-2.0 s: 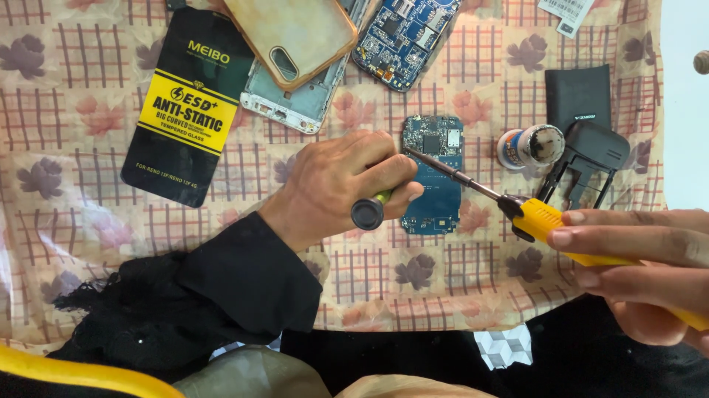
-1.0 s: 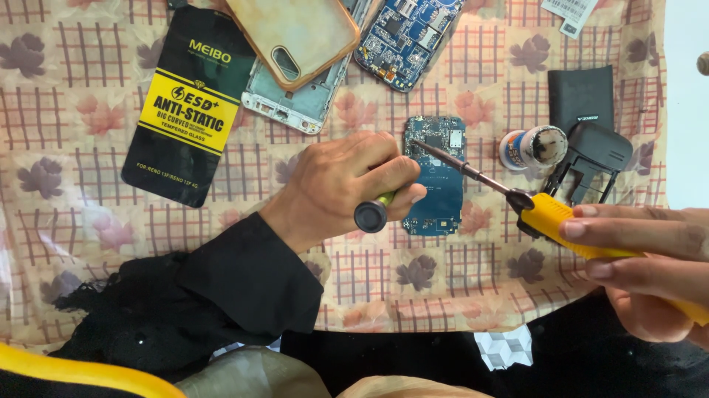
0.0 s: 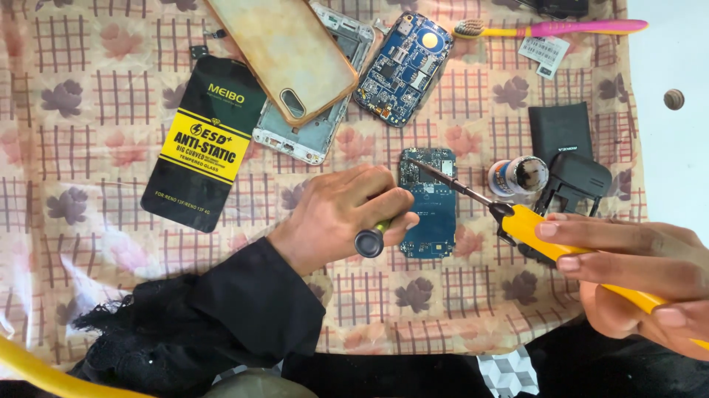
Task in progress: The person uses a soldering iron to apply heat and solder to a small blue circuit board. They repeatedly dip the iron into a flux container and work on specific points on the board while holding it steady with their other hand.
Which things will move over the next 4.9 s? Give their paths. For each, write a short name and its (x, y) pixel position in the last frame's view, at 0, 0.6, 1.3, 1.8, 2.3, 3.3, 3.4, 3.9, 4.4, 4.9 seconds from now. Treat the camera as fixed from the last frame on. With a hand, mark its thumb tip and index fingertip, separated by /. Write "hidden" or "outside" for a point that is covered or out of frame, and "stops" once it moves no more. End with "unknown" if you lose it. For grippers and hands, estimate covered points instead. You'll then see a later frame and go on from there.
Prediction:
yellow soldering iron: (527, 226) (527, 224) (598, 220) (617, 229) (633, 237) (690, 254) (642, 245) (563, 241) stops
right hand: (569, 269)/(627, 276) (568, 262)/(624, 272) (658, 263)/(665, 247) unknown

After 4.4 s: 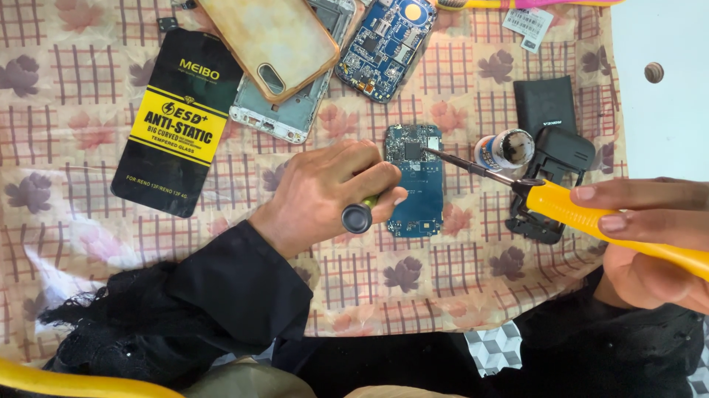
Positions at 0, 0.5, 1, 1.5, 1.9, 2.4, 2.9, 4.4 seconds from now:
right hand: (675, 281)/(616, 224) (638, 258)/(613, 222) (663, 270)/(618, 224) (632, 253)/(612, 226) (663, 282)/(616, 226) (642, 243)/(621, 221) (622, 251)/(611, 216) (614, 256)/(605, 216)

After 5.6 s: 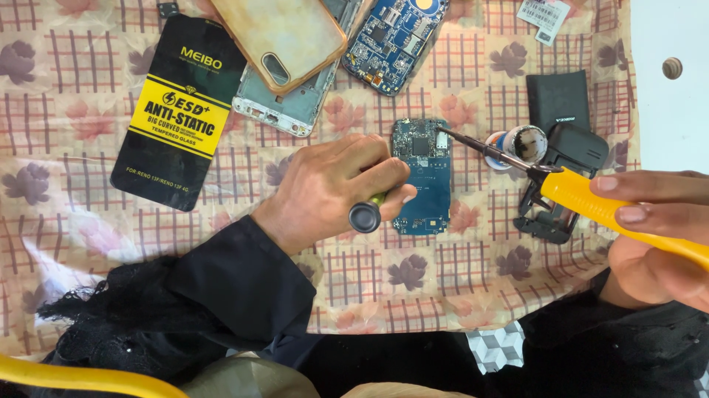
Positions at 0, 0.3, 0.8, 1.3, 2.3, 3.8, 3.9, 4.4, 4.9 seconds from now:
yellow soldering iron: (566, 189) (566, 189) (569, 189) (570, 191) (562, 208) (548, 211) (549, 209) (547, 183) (569, 200)
green screwdriver with black cap: (369, 212) (369, 212) (370, 213) (371, 213) (362, 216) (351, 221) (346, 216) (350, 218) (354, 220)
left hand: (411, 186)/(392, 177) (411, 186)/(392, 177) (412, 186)/(393, 178) (414, 188)/(393, 178) (407, 188)/(387, 183) (397, 201)/(383, 192) (393, 195)/(381, 189) (391, 199)/(381, 191) (395, 204)/(382, 192)
right hand: (644, 202)/(630, 209) (672, 237)/(632, 214) (653, 211)/(635, 211) (681, 241)/(637, 228) (665, 267)/(625, 234) (631, 276)/(604, 232) (635, 282)/(608, 233) (654, 257)/(631, 218) (697, 252)/(634, 206)

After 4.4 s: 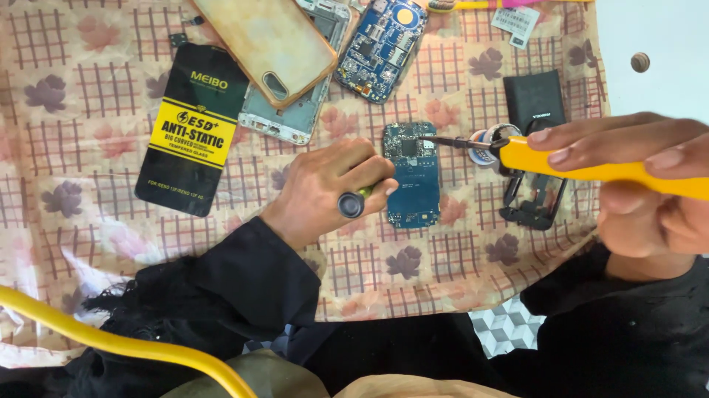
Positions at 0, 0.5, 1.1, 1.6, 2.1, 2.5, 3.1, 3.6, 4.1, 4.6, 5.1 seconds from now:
yellow soldering iron: (526, 156) (550, 173) (549, 179) (551, 181) (550, 185) (547, 185) (544, 186) (547, 179) stops
right hand: (622, 215)/(596, 179) (660, 209)/(606, 173) (653, 223)/(604, 195) (646, 217)/(605, 195) (622, 209)/(607, 203) (644, 222)/(612, 205) (647, 238)/(606, 211) (648, 227)/(605, 202) (640, 230)/(599, 205) (635, 255)/(596, 194) (640, 253)/(596, 195)

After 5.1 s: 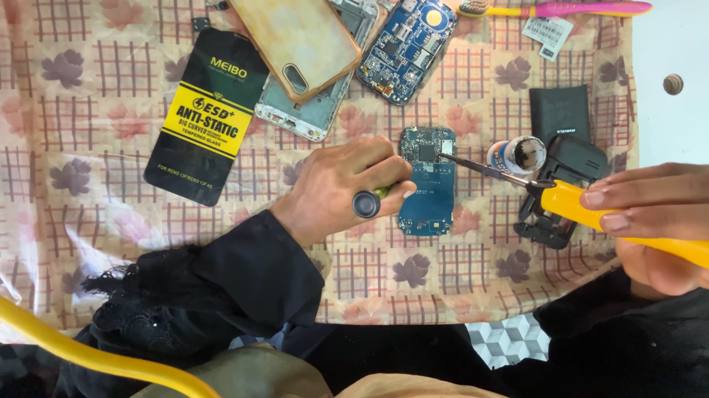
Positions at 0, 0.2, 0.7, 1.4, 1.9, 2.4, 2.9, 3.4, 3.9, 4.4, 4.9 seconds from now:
yellow soldering iron: (566, 200) (575, 196) (564, 195) (564, 197) (559, 199) (560, 199) (560, 200) (569, 203) (547, 217) stops
right hand: (659, 286)/(616, 221) (669, 285)/(623, 223) (668, 276)/(615, 220) (662, 284)/(611, 223) (655, 288)/(614, 227) (637, 286)/(599, 222) (658, 289)/(620, 233) (632, 274)/(614, 226) (628, 295)/(606, 238) (656, 315)/(612, 246) (641, 302)/(607, 246)

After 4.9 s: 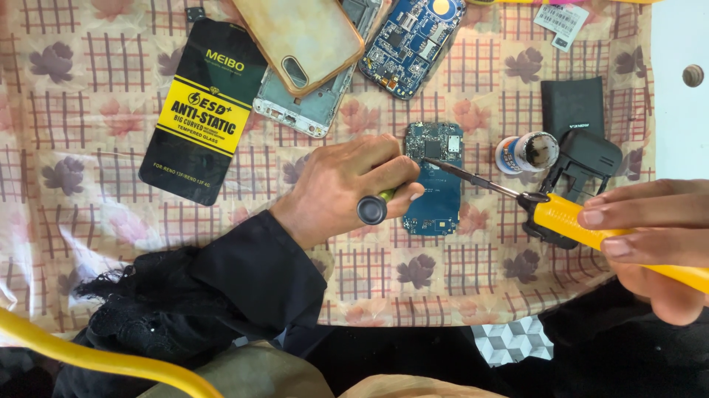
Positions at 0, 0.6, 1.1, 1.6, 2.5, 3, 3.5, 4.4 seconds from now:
yellow soldering iron: (559, 216) (560, 217) (559, 215) (558, 215) (566, 206) (555, 205) (551, 195) (543, 195)
right hand: (658, 302)/(621, 243) (662, 309)/(615, 245) (671, 317)/(622, 252) (669, 310)/(623, 244) (652, 298)/(623, 251) (650, 298)/(618, 225) (632, 282)/(612, 223) (625, 280)/(670, 237)

